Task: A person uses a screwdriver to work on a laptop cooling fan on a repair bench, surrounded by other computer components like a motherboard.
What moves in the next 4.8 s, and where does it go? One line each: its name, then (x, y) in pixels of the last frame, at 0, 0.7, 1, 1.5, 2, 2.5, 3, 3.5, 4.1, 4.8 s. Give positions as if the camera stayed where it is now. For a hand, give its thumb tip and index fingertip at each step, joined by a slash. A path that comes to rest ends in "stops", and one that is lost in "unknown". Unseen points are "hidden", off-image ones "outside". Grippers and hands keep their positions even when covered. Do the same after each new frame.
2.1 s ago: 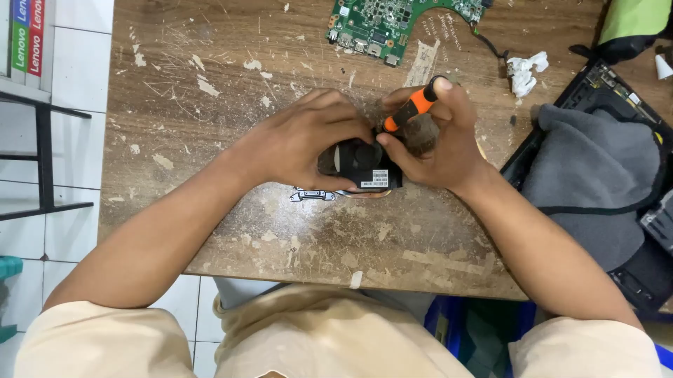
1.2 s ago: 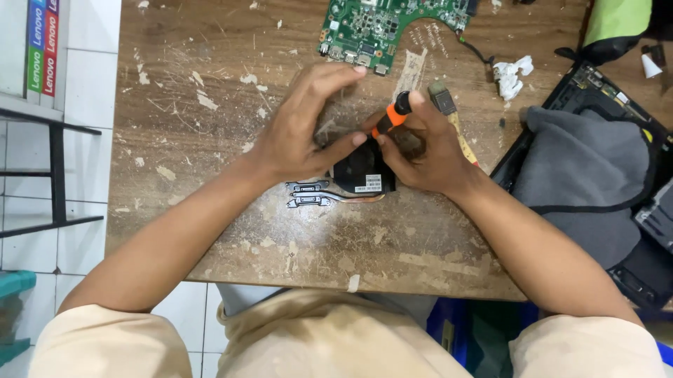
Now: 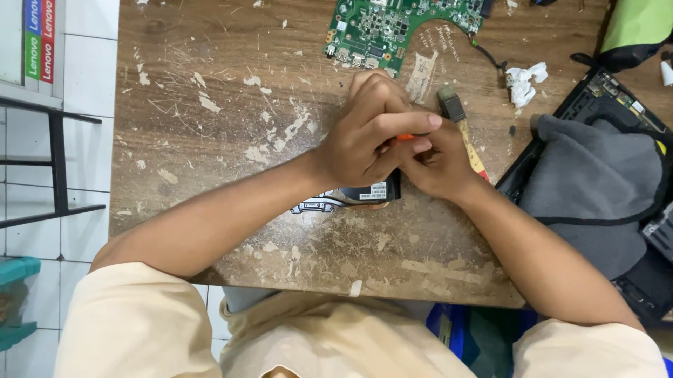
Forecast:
left hand: (422, 143)/(437, 119) (409, 137)/(428, 120) (424, 160)/(423, 145) (400, 146)/(422, 123) (398, 144)/(435, 126) (414, 136)/(436, 121) (483, 181)/(496, 188) (467, 303)/(463, 285) (429, 123)/(433, 129) (410, 140)/(435, 104)
right hand: (401, 136)/(393, 137) (392, 139)/(387, 137) (399, 150)/(388, 143) (393, 145)/(378, 127) (394, 141)/(381, 127) (402, 141)/(398, 150) (380, 141)/(385, 123) (379, 144)/(382, 128) (391, 140)/(389, 127) (388, 138)/(394, 120)

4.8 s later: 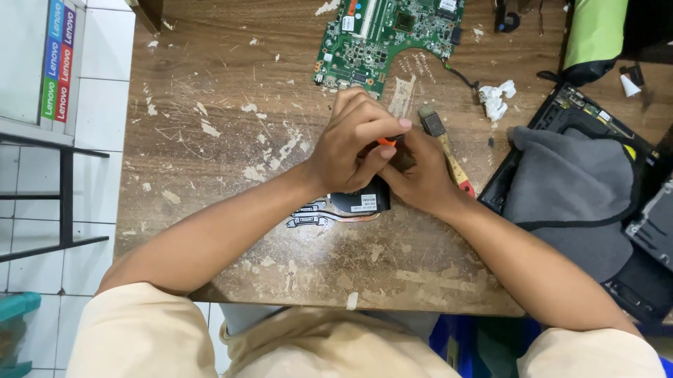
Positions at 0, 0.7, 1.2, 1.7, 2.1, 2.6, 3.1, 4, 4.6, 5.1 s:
orange and black screwdriver: (387, 143) (385, 146) (386, 146) (387, 144) (386, 142) (384, 147) (385, 138) (390, 140) (414, 102) (407, 104)
left hand: (391, 152)/(411, 119) (374, 170)/(413, 123) (373, 171)/(412, 124) (380, 170)/(414, 124) (376, 166)/(410, 117) (383, 163)/(409, 125) (377, 146)/(404, 117) (357, 87)/(374, 108) (350, 65)/(364, 92) (394, 126)/(406, 68)
right hand: (376, 154)/(380, 138) (378, 158)/(381, 154) (383, 157)/(387, 152) (389, 157)/(380, 152) (382, 154)/(376, 148) (375, 155)/(383, 140) (368, 150)/(376, 139) (361, 146)/(370, 140) (382, 107)/(398, 108) (378, 112)/(391, 113)

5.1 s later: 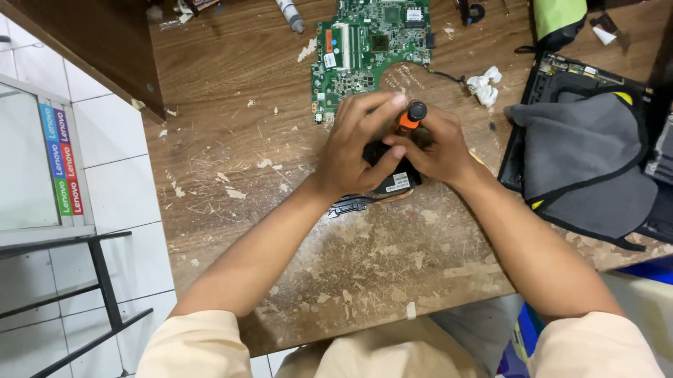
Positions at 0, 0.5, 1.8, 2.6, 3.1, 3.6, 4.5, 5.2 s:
left hand: (406, 150)/(404, 98) (419, 133)/(414, 97) (417, 133)/(415, 110) (412, 127)/(414, 109) (413, 140)/(400, 125) (414, 136)/(415, 128) (414, 141)/(403, 139) (412, 147)/(403, 146)
right hand: (384, 137)/(395, 133) (391, 132)/(397, 124) (403, 129)/(402, 128) (405, 139)/(421, 113) (415, 130)/(431, 101) (423, 131)/(441, 102) (411, 137)/(425, 109) (408, 142)/(424, 109)

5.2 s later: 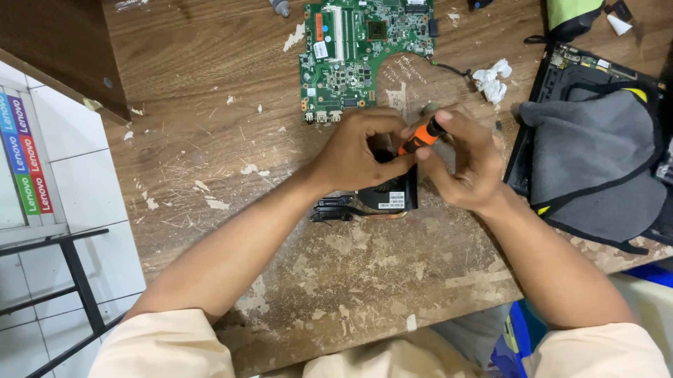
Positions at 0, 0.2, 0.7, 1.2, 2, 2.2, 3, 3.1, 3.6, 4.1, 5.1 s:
right hand: (412, 149)/(433, 115) (414, 148)/(433, 121) (416, 151)/(445, 116) (409, 149)/(438, 121) (416, 150)/(437, 120) (414, 150)/(436, 118) (414, 152)/(435, 124) (416, 151)/(442, 123) (415, 151)/(444, 123) (406, 159)/(436, 129) (412, 158)/(433, 132)

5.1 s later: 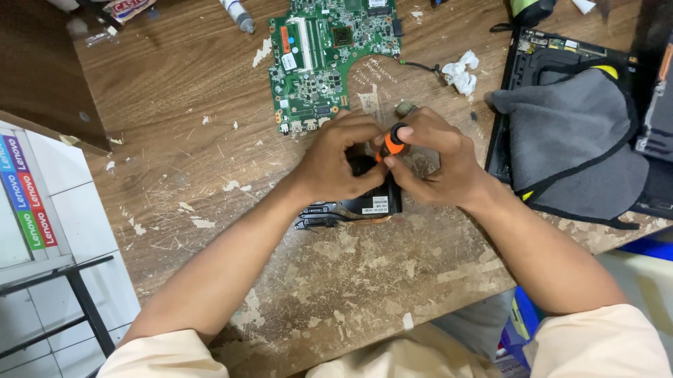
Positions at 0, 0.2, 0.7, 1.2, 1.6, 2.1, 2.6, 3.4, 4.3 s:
orange and black screwdriver: (391, 145) (392, 144) (391, 148) (394, 149) (395, 147) (396, 148) (400, 149) (402, 149) (412, 140)
left hand: (384, 162)/(378, 156) (393, 163)/(380, 153) (394, 165)/(378, 162) (396, 160)/(377, 153) (391, 158)/(376, 157) (400, 163)/(378, 158) (403, 164)/(381, 160) (397, 161)/(386, 160) (401, 157)/(393, 152)
right hand: (384, 159)/(398, 132) (385, 155)/(399, 128) (382, 160)/(400, 123) (380, 157)/(383, 135) (380, 153)/(376, 137) (376, 157)/(377, 145) (376, 155)/(379, 142) (379, 151)/(377, 135) (381, 152)/(386, 124)

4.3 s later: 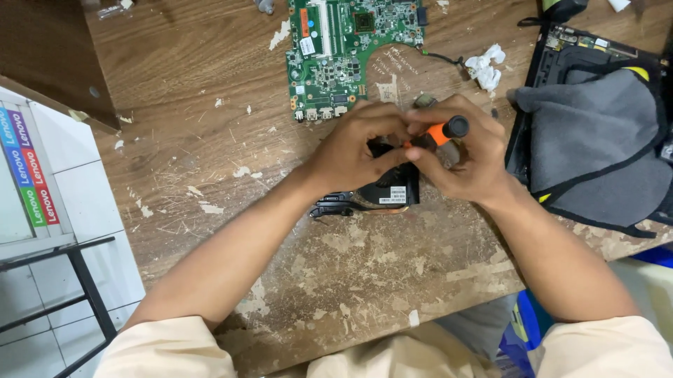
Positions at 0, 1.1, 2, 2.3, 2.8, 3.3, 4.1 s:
orange and black screwdriver: (435, 134) (428, 136) (421, 137) (431, 129) stops
left hand: (421, 152)/(413, 147) (418, 156)/(411, 147) (416, 156)/(423, 123) (409, 152)/(419, 85) (408, 156)/(420, 86) (408, 157)/(423, 90) (383, 153)/(419, 95)
right hand: (402, 146)/(409, 116) (402, 143)/(419, 127) (403, 148)/(426, 119) (415, 143)/(451, 113) (409, 145)/(445, 104) (423, 143)/(455, 104) (423, 139)/(456, 99)

